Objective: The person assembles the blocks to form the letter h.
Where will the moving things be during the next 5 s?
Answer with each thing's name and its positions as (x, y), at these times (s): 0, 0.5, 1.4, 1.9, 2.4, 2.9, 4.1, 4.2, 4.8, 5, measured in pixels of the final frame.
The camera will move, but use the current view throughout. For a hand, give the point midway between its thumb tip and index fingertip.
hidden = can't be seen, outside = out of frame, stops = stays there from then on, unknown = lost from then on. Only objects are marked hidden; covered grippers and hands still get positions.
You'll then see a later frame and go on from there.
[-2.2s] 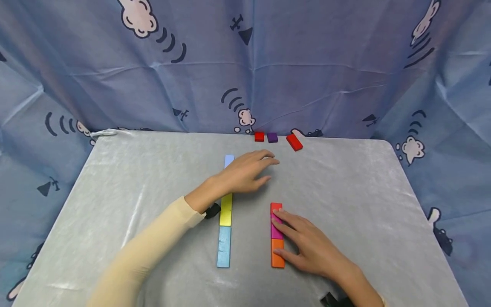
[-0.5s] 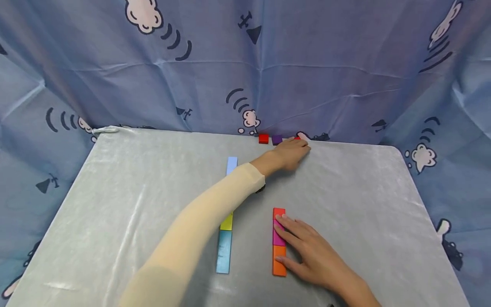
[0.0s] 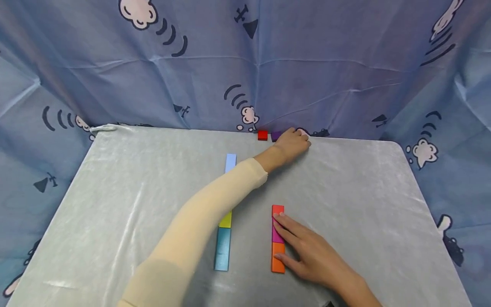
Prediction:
red rectangular block: (299, 147) (300, 157) (258, 180) (254, 187) (253, 191) (249, 192) stops
left hand: (309, 150) (307, 156) (270, 182) (268, 189) (267, 193) (263, 194) stops

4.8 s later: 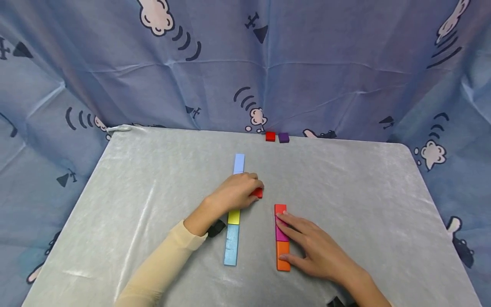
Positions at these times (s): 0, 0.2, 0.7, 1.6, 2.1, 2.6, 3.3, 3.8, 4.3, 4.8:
left hand: (268, 194) (269, 194) (268, 194) (270, 190) (270, 190) (269, 185) (279, 167) (283, 155) (286, 146) (281, 143)

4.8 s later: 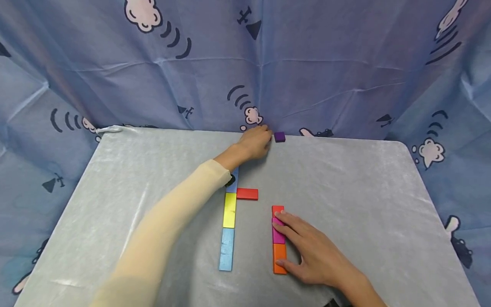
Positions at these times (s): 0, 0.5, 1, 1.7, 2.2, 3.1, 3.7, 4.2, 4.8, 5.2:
small red square block: hidden hidden (264, 147) (266, 173) (267, 190) (264, 194) stops
left hand: (277, 143) (276, 146) (271, 148) (278, 175) (279, 190) (275, 196) stops

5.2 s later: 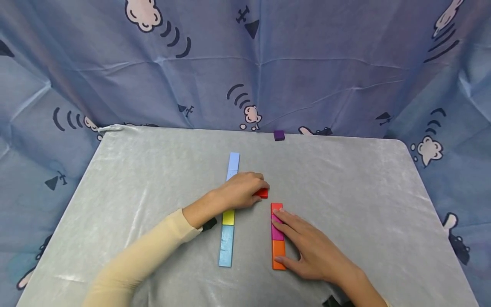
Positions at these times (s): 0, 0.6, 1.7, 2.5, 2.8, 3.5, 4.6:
small purple square block: (279, 136) (279, 136) (279, 136) (282, 137) (282, 138) (282, 148) (279, 158)
left hand: (272, 195) (277, 193) (285, 157) (291, 141) (292, 140) (288, 150) (290, 160)

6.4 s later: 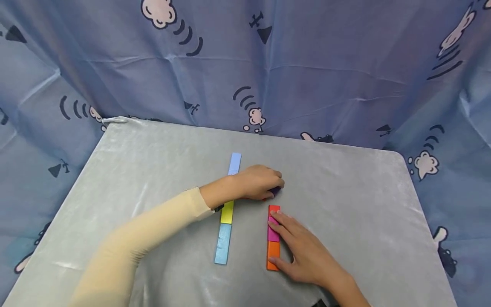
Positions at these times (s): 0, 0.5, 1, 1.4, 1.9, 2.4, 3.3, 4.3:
left hand: (285, 192) (285, 199) (283, 200) (283, 201) (283, 200) (262, 185) (222, 177) (228, 190)
right hand: (277, 240) (276, 240) (276, 239) (277, 240) (277, 239) (280, 232) (307, 187) (314, 188)

